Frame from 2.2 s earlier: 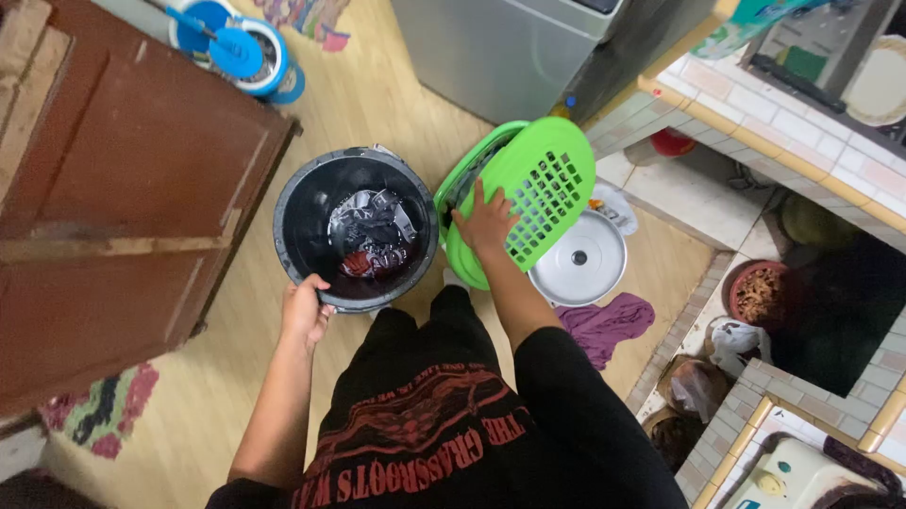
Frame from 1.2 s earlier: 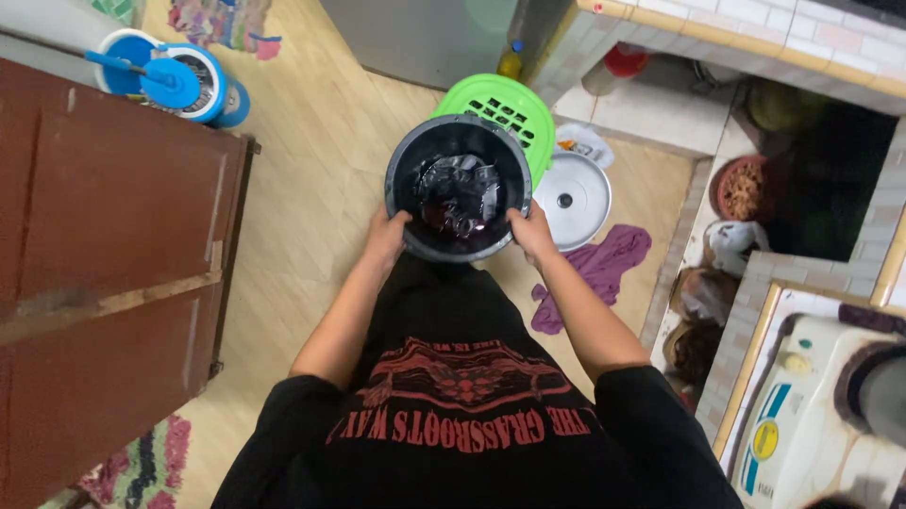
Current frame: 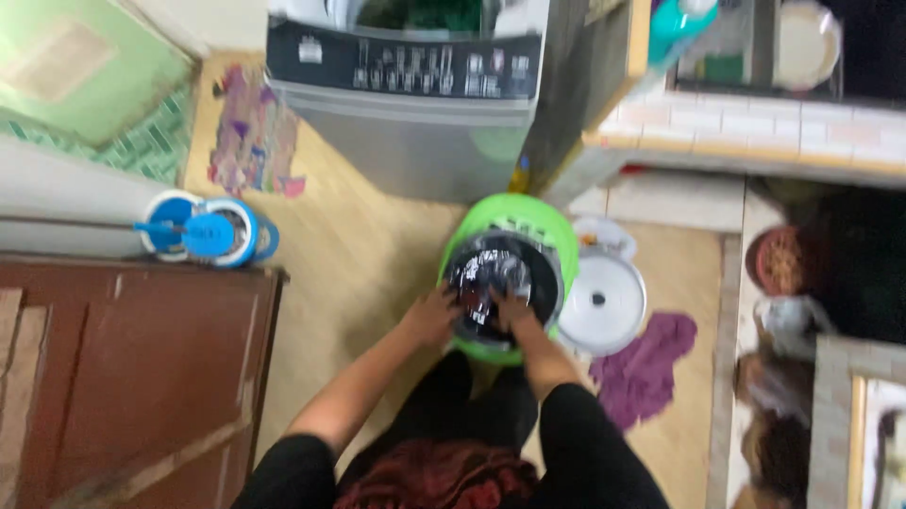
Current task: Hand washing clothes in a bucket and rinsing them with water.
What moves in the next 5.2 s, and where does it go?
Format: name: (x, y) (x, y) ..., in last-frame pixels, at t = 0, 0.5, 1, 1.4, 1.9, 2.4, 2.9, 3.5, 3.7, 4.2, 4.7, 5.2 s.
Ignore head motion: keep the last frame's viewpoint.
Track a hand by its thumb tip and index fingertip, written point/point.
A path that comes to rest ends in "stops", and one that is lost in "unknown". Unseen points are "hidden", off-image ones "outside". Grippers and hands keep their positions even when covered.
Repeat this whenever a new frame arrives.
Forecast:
black plastic bucket: (501, 287) (499, 286) (489, 270) (488, 269) (483, 281) (483, 281) (483, 281) (482, 276) (479, 273) (478, 280) (484, 280) (485, 279)
wet black garment: (498, 276) (494, 278) (496, 275) (500, 279) (493, 274) (492, 291) (498, 288) (500, 279) (500, 277) (473, 301) (464, 289) (470, 287)
maroon garment with white stripes: (474, 300) (479, 300) (473, 271) (479, 279) (476, 291) (478, 297) (477, 275) (469, 278) (467, 280) (482, 276) (481, 273) (485, 269)
left hand: (452, 332)/(463, 310) (459, 330)/(468, 313) (450, 323)/(459, 312) (443, 315)/(454, 310) (473, 308)/(472, 264) (489, 306)/(487, 291) (476, 285)/(474, 267) (441, 306)/(448, 288) (438, 299)/(444, 284) (439, 301)/(443, 287) (442, 307)/(447, 294) (445, 303)/(451, 288)
right hand: (491, 325)/(488, 286) (492, 292)/(498, 281) (489, 291)/(500, 280) (465, 301)/(469, 267) (483, 287)/(496, 270) (480, 309)/(495, 284) (488, 294)/(503, 281) (460, 315)/(469, 263) (469, 305)/(471, 265) (484, 304)/(496, 278) (467, 311)/(468, 267) (476, 285)/(485, 259)

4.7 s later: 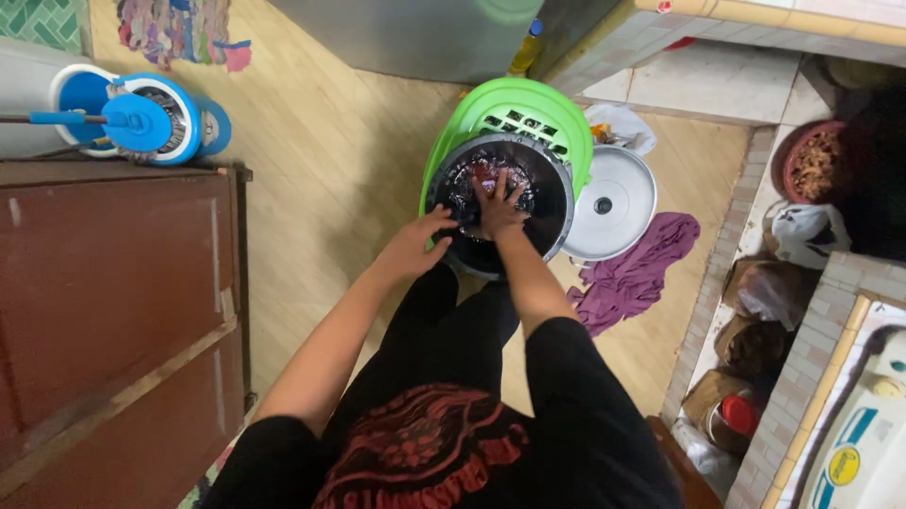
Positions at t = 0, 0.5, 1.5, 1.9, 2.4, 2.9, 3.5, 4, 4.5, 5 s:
wet black garment: (470, 202) (478, 202) (475, 205) (475, 205) (475, 205) (483, 210) (477, 209) (505, 206) (516, 206) (513, 197)
maroon garment with white stripes: (490, 181) (495, 178) (499, 172) (502, 177) (515, 186) stops
left hand: (448, 240)/(454, 224) (453, 238)/(460, 218) (434, 252)/(443, 234) (413, 263)/(418, 249) (406, 308)/(413, 288) (408, 263)/(420, 239) (405, 167)/(419, 148) (470, 272)/(493, 198) (509, 241)/(518, 217) (495, 215)/(500, 212)
right hand: (474, 232)/(476, 177) (487, 203)/(498, 169) (499, 203)/(525, 167) (509, 199)/(519, 201) (518, 280)/(518, 269) (496, 240)/(492, 231) (463, 227)/(488, 197) (518, 206)/(532, 188) (539, 248)/(540, 215) (540, 228)/(546, 217)

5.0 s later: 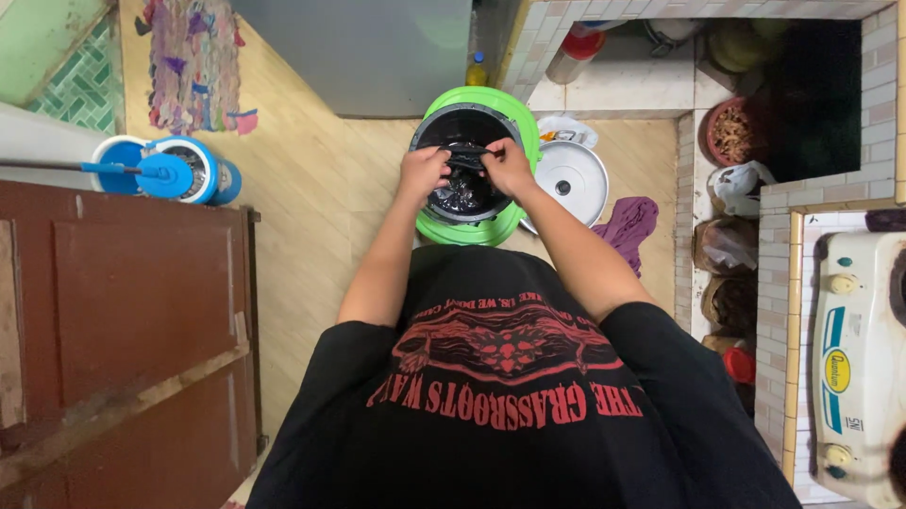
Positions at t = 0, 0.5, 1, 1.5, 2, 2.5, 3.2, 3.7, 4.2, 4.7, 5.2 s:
wet black garment: (466, 156) (467, 152) (470, 139) (469, 147) (470, 152) (435, 142) (448, 166) (461, 172) (463, 153) (467, 165) (462, 163)
left hand: (447, 152)/(452, 153) (446, 148)/(447, 152) (441, 131)/(448, 127) (451, 130)/(459, 125) (461, 142)/(456, 136) (415, 163)/(422, 154) (450, 220)/(444, 206) (457, 214)/(450, 202) stops
right hand: (483, 156)/(487, 150) (484, 150)/(487, 155) (492, 137)/(490, 130) (486, 140)/(479, 129) (474, 162)/(474, 134) (479, 185)/(478, 164) (447, 195)/(450, 164) (474, 178)/(460, 153) (463, 196)/(452, 159) (466, 180)/(457, 172) (454, 184)/(448, 145)

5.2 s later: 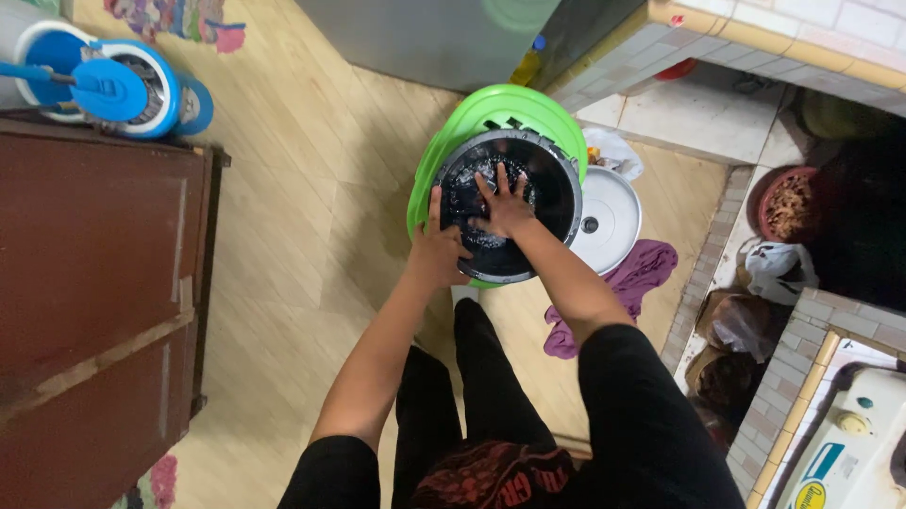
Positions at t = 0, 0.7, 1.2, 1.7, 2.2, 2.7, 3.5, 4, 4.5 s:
black plastic bucket: (505, 205) (506, 205) (503, 203) (500, 208) (517, 224) stops
wet black garment: (488, 201) (482, 203) (499, 194) (507, 221) (514, 270) (522, 249) (521, 225) (536, 225) (520, 227)
maroon garment with white stripes: (495, 195) (498, 214) (488, 203) (493, 216) (498, 231) (505, 250) stops
left hand: (463, 284)/(470, 260) (464, 280)/(472, 258) (464, 281)/(469, 256) (472, 290)/(473, 247) (479, 304)/(476, 279) (503, 195)/(520, 192) (523, 186)/(532, 200) (548, 190)/(555, 200) (516, 266)/(545, 218)
right hand: (471, 220)/(475, 168) (486, 205)/(499, 178) (475, 211)/(474, 208) (517, 246)/(516, 232) (547, 249)/(528, 241) (558, 220)/(530, 235) (535, 210)/(531, 205) (556, 211)/(550, 220) (561, 194)/(541, 202)

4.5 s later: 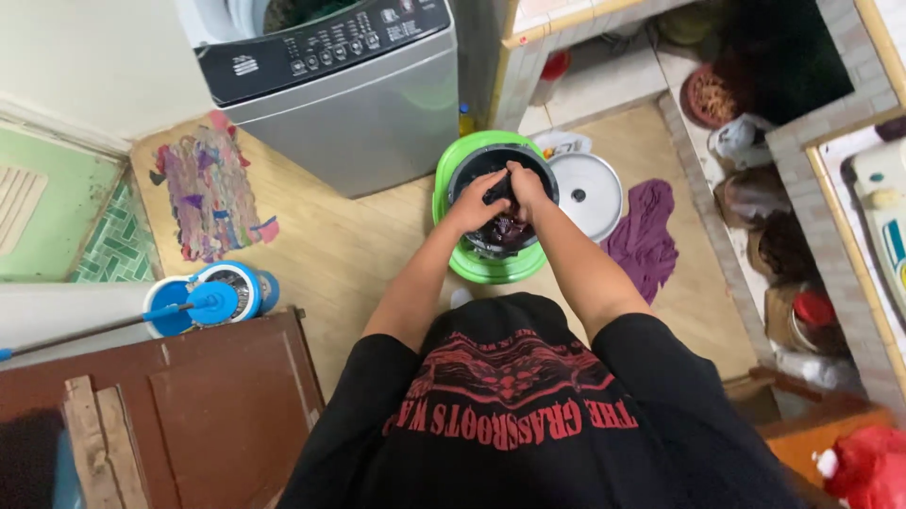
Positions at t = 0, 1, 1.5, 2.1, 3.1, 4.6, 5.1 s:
left hand: (509, 207)/(507, 171) (528, 191)/(509, 176) (504, 180)/(509, 185) (468, 194)/(477, 192) (497, 178)/(493, 181) (489, 233)/(480, 220) (498, 234)/(489, 225)
right hand: (511, 159)/(505, 173) (515, 160)/(508, 161) (514, 174)/(509, 169) (516, 169)/(509, 169) (516, 152)/(504, 143) (552, 199)/(540, 196) (508, 226)/(486, 195)

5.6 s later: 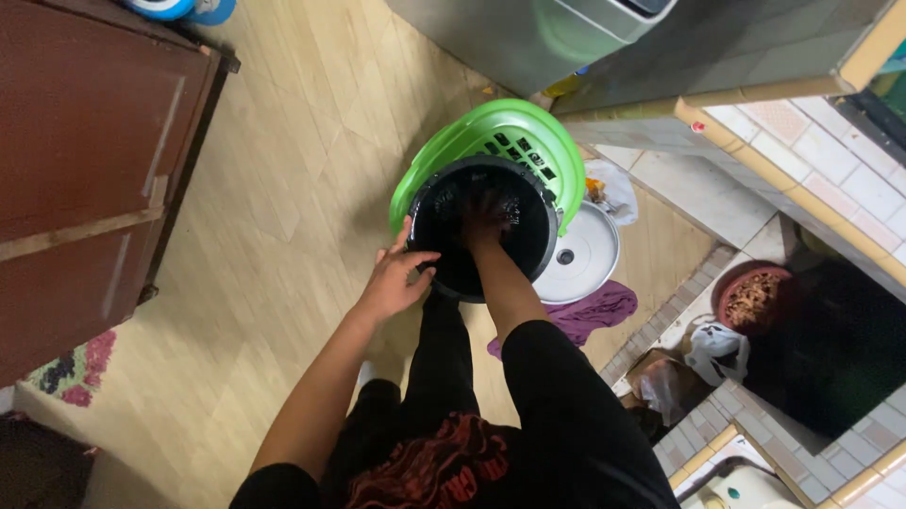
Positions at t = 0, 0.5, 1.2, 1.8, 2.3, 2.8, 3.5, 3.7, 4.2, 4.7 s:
black plastic bucket: (481, 228) (477, 241) stops
wet black garment: (483, 208) (490, 208) (485, 214) (483, 269) stops
maroon garment with white stripes: hidden hidden hidden (487, 283) (458, 263) (453, 251) (468, 262) (460, 277) stops
left hand: (430, 274)/(438, 256) (447, 280)/(447, 260) (447, 287)/(448, 266) (487, 291)/(462, 243) (470, 264)/(482, 237) (472, 235)/(472, 238) (477, 249)/(494, 263) (472, 250)/(491, 265) (500, 240)/(497, 246) (497, 254)/(492, 262)
right hand: (464, 226)/(470, 195) (469, 219)/(490, 185) (475, 220)/(491, 199) (503, 273)/(514, 256) (491, 240)/(466, 237) (493, 244)/(459, 241) (526, 282)/(493, 252) (545, 291)/(512, 247) (477, 264)/(492, 249) (503, 263)/(491, 258)

